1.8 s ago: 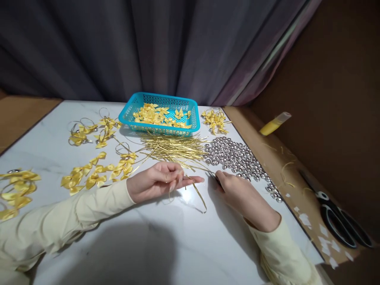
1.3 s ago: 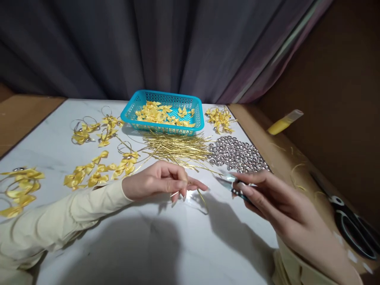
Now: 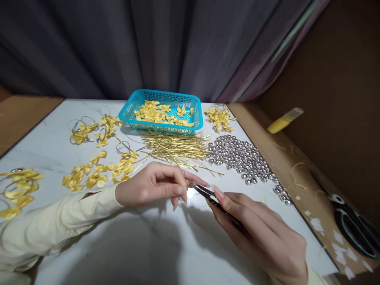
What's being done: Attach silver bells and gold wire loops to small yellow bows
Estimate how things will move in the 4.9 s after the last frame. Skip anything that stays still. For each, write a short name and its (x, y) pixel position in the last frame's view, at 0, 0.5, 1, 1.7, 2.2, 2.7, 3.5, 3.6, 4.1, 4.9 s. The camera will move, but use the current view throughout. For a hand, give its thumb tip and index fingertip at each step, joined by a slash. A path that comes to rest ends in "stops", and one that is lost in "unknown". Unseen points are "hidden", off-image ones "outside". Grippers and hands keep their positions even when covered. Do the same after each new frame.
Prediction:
black thread snips: (217, 202) (213, 199) (205, 190) (215, 182) (267, 171) (301, 164) (270, 169) stops
gold loop with silver bell: (188, 186) (188, 186) (186, 186) (182, 194) (169, 193) (154, 203) (94, 175) (102, 170) (106, 186) (111, 204)
left hand: (186, 188)/(182, 202) (187, 189)/(183, 202) (189, 191)/(182, 203) (185, 178)/(181, 185) (189, 174)/(177, 187) (163, 178)/(162, 195) (105, 153)/(112, 173) (108, 158)/(120, 176) (95, 152)/(115, 160) (103, 204)/(126, 219)
right hand: (222, 207)/(212, 195) (222, 210)/(210, 191) (218, 211)/(207, 187) (200, 192)/(207, 194) unknown

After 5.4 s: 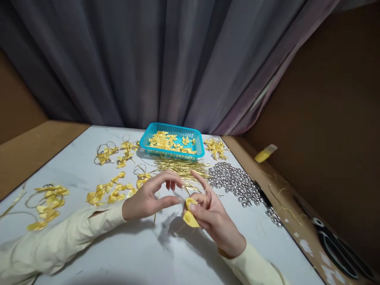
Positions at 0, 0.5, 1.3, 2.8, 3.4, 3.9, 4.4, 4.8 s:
gold loop with silver bell: (183, 199) (179, 202) (175, 205) (170, 210) (175, 203) (179, 197) (179, 202) (178, 202)
small yellow ribbon bow: (190, 212) (179, 195) (177, 200) (173, 204) (172, 205) (181, 196) (180, 199) (179, 203)
left hand: (180, 203)/(182, 195) (177, 198)/(170, 207) (173, 198)/(169, 210) (176, 197)/(169, 208) (177, 193)/(170, 207) (177, 195)/(182, 194) (176, 196)/(177, 199) (179, 197)/(177, 202)
right hand: (190, 203)/(191, 174) (184, 193)/(184, 182) (179, 206)/(180, 209) (189, 204)/(180, 202) (178, 207)/(175, 209) (185, 196)/(180, 201) (184, 200)/(180, 205) (184, 200)/(179, 202)

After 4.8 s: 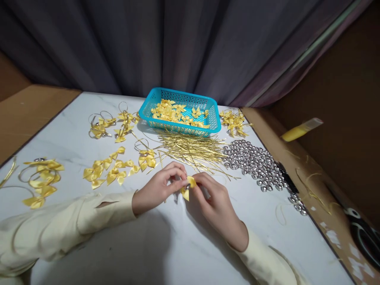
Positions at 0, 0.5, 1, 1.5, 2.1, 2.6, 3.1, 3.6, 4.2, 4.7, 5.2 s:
gold loop with silver bell: (187, 186) (182, 182) (184, 187) (184, 193) (185, 195) (185, 194) (184, 194) (185, 190) (192, 192) (187, 192) (186, 188)
small yellow ribbon bow: (188, 187) (186, 184) (187, 188) (187, 196) (188, 196) (188, 196) (188, 197) (188, 192) (193, 186) (189, 189) (187, 187)
left hand: (188, 181)/(186, 186) (188, 183)/(191, 182) (190, 183)/(187, 187) (192, 192)/(187, 196) (191, 190)/(187, 194) (190, 188)/(186, 194) (193, 189)/(188, 194) (190, 186)/(186, 192) (190, 184)/(191, 184) (191, 183)/(186, 188) (191, 180)/(185, 183)
right hand: (194, 184)/(188, 185) (199, 184)/(194, 179) (188, 187)/(191, 189) (188, 196)/(192, 199) (192, 198)/(188, 202) (195, 198)/(191, 203) (195, 191)/(191, 192) (193, 193)/(189, 198) (196, 186)/(191, 190) (194, 189)/(190, 193) (195, 190)/(191, 193)

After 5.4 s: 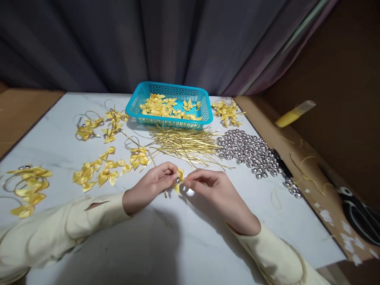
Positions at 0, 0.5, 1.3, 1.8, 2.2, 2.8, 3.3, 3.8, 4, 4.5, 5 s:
gold loop with silver bell: (178, 181) (171, 173) (164, 158) (166, 162) (169, 164) (171, 172) (172, 172) (182, 167) (183, 166) (181, 181) (180, 181)
small yellow ribbon bow: (179, 180) (174, 173) (167, 158) (169, 162) (171, 166) (173, 173) (175, 173) (183, 170) (184, 168) (178, 173) (177, 184)
left hand: (182, 173)/(178, 177) (178, 172)/(175, 173) (168, 164)/(168, 156) (171, 165)/(170, 161) (173, 165)/(173, 162) (177, 169)/(176, 170) (177, 170)/(177, 169) (174, 161)/(172, 174) (176, 169)/(173, 182) (175, 174)/(175, 182) (175, 182)/(178, 174)
right hand: (186, 182)/(184, 185) (188, 193)/(193, 199) (253, 152)/(233, 136) (255, 149)/(251, 135) (202, 176)/(191, 173) (177, 184)/(182, 196) (180, 179)/(178, 185) (187, 175)/(182, 182) (188, 173)/(183, 181) (183, 175)/(184, 187) (185, 171)/(186, 177)

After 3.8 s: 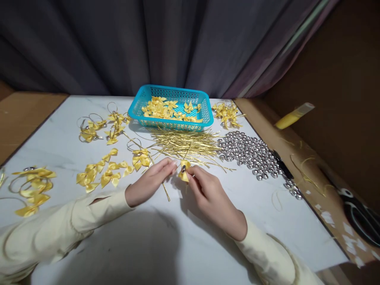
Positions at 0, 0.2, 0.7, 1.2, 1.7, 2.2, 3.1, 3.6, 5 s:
gold loop with silver bell: (184, 169) (185, 167) (183, 182) (182, 182) (180, 193) (177, 188) (181, 180) (183, 178) (182, 182)
small yellow ribbon bow: (185, 171) (185, 170) (180, 174) (179, 185) (180, 189) (176, 185) (183, 176) stops
left hand: (176, 163)/(174, 176) (178, 170)/(175, 183) (177, 175)/(176, 183) (177, 184)/(180, 175) (182, 184)/(186, 183) (180, 176)/(183, 177) (183, 180)/(172, 172) (177, 181)/(175, 172) (180, 177)/(184, 174)
right hand: (189, 176)/(184, 183) (190, 174)/(185, 182) (184, 176)/(186, 189) (187, 172)/(188, 179) (191, 183)/(186, 182) (184, 187)/(185, 179) (186, 178)/(186, 184) stops

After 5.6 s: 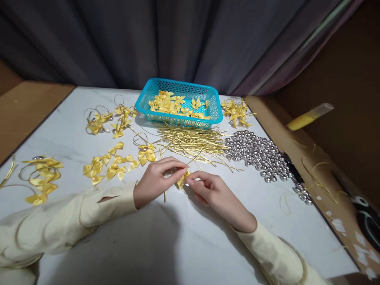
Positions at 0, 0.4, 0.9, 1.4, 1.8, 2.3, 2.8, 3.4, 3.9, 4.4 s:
gold loop with silver bell: (186, 184) (187, 184) (185, 184) (185, 186) (184, 185) (184, 184) (183, 183) (182, 182) (188, 173) (183, 163)
small yellow ribbon bow: (183, 179) (182, 179) (184, 179) (186, 180) (187, 182) (188, 183) (187, 178) (190, 175) (188, 169) (183, 159)
left hand: (185, 170)/(188, 171) (184, 169)/(186, 172) (185, 171)/(186, 175) (183, 175)/(187, 176) (185, 179)/(190, 182) (184, 183)/(190, 187) (189, 173)/(190, 177) (188, 174)/(191, 178) (185, 168)/(186, 172) (182, 156)/(182, 161)
right hand: (186, 179)/(188, 190) (187, 178)/(190, 190) (188, 182)/(186, 187) (191, 184)/(186, 188) (193, 187)/(191, 191) (195, 189)/(192, 194) (194, 179)/(190, 184) (196, 176)/(192, 181) (201, 180)/(197, 187) (249, 167)/(242, 166)

